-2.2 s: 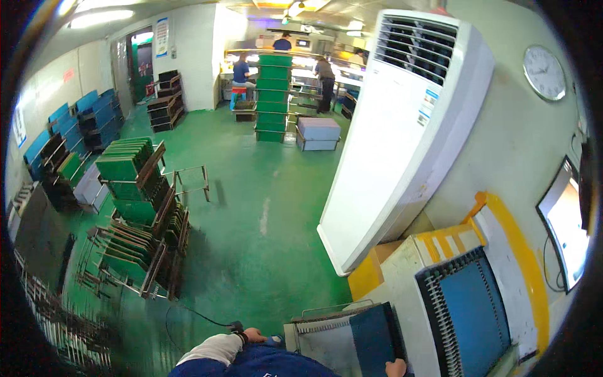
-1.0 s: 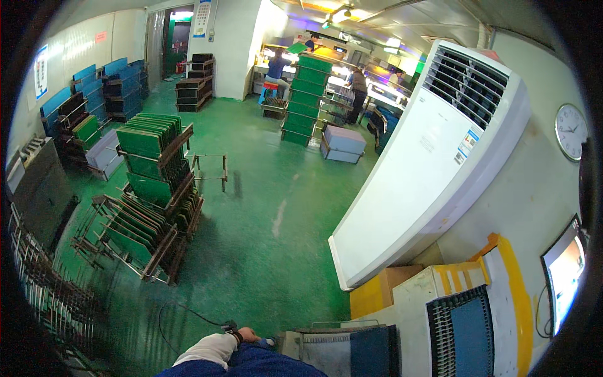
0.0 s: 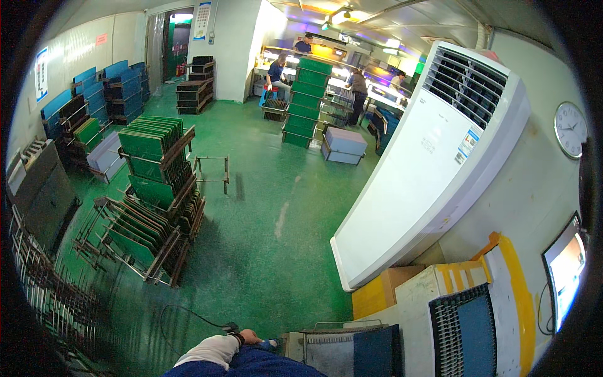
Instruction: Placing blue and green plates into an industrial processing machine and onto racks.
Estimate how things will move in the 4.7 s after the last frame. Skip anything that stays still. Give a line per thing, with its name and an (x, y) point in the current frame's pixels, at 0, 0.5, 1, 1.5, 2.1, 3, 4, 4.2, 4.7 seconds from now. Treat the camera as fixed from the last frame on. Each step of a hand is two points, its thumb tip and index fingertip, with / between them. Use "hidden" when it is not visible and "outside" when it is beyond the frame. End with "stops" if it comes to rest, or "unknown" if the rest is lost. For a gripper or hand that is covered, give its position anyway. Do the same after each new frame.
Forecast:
blue plate: (373, 353) (382, 352) (430, 354) (444, 362) (438, 364) (462, 368) stops
left hand: (262, 342)/(255, 343) (267, 343)/(260, 340) (271, 344)/(260, 343) (266, 339)/(259, 337) (266, 335)/(260, 332) stops
right hand: outside outside outside outside outside outside outside stops

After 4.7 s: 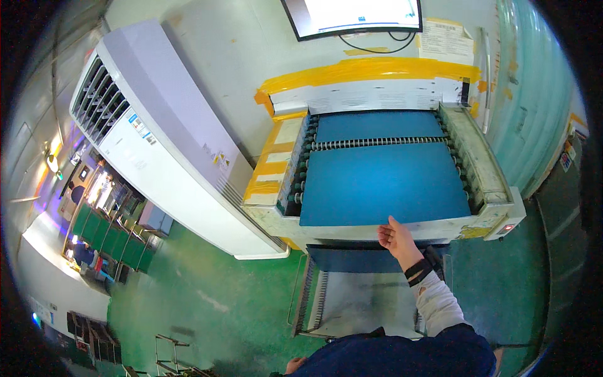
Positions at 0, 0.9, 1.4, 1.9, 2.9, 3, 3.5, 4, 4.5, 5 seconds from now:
blue plate: (384, 182) (276, 251) stops
blue plate: (360, 260) (362, 260) (359, 262) (351, 264) (341, 260) (344, 257) (339, 265) stops
left hand: (305, 357)/(304, 359) (305, 363)/(306, 366) (312, 362)/(312, 366) (313, 355)/(313, 360) (316, 358)/(315, 362) stops
right hand: (391, 218)/(383, 227) (380, 253)/(382, 246) (383, 260)/(383, 251) (389, 251)/(391, 247) stops

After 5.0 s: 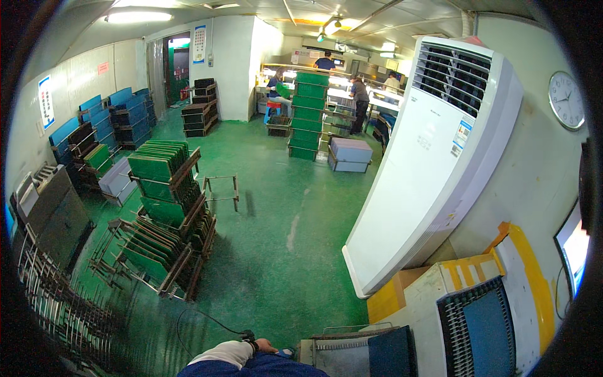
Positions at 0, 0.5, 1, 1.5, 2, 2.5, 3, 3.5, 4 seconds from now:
blue plate: (389, 353) (388, 354) (389, 355) (389, 355) (389, 356) (389, 356) (390, 357) (400, 361) (435, 373)

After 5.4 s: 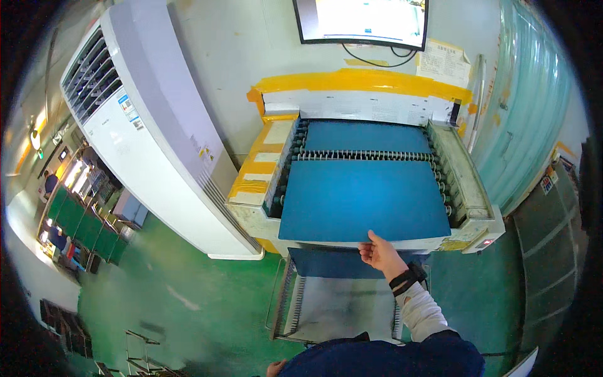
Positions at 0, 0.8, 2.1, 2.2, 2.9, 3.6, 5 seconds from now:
blue plate: (365, 199) (380, 187) (399, 162) stops
blue plate: (339, 264) (339, 264) (349, 262) (349, 262) (347, 263) (346, 256) (387, 204)
left hand: (286, 358)/(284, 361) (286, 362)/(283, 364) (289, 362)/(287, 366) (289, 363)/(287, 367) (289, 366)/(288, 370) (294, 365)/(294, 369) (287, 353)/(285, 356)
right hand: (370, 232)/(367, 240) (370, 226)/(362, 235) (362, 254)/(364, 253) (362, 255)/(363, 253) (359, 261)/(361, 258) (360, 258)/(362, 250) (418, 252)/(418, 244)

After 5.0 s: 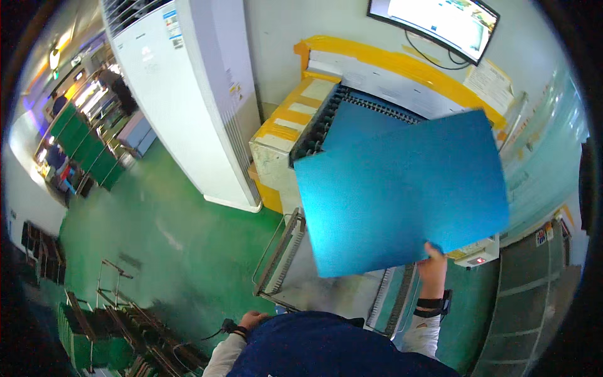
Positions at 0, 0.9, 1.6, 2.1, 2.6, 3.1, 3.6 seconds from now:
blue plate: (403, 193) (387, 223) (384, 214) (387, 204) (383, 197) (387, 195) (384, 190)
right hand: (428, 245)/(430, 238) (387, 264)/(386, 261) (385, 252)/(382, 253) (392, 241)/(390, 243) (389, 233)/(387, 235) (390, 230)/(390, 232) (389, 223)/(387, 226)

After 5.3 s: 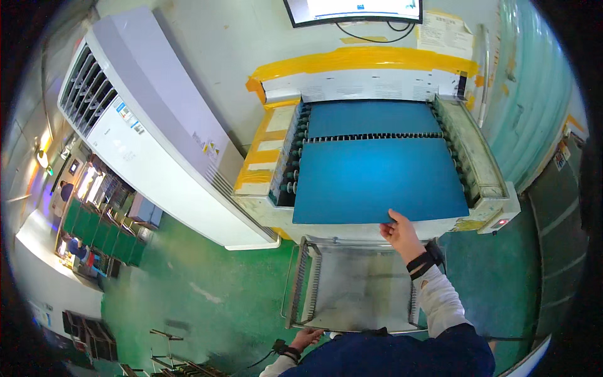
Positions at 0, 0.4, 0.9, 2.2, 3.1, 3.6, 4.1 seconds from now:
blue plate: (379, 180) (363, 174) (363, 174) (363, 174) (363, 174) (363, 174) hidden
slotted metal rack: (360, 285) (360, 285) (360, 285) (356, 289) (366, 293) (352, 299) (280, 371)
left hand: (320, 330)/(320, 334) (325, 331)/(322, 338) (329, 333)/(328, 340) (332, 343)/(329, 349) (303, 303)/(295, 306) (297, 329)/(291, 332) outside
right hand: (391, 210)/(388, 216) (358, 234)/(357, 240) (341, 241)/(345, 242) (342, 248)/(336, 249) (440, 281)/(444, 278) (406, 266)/(405, 269) (294, 319)/(296, 317)

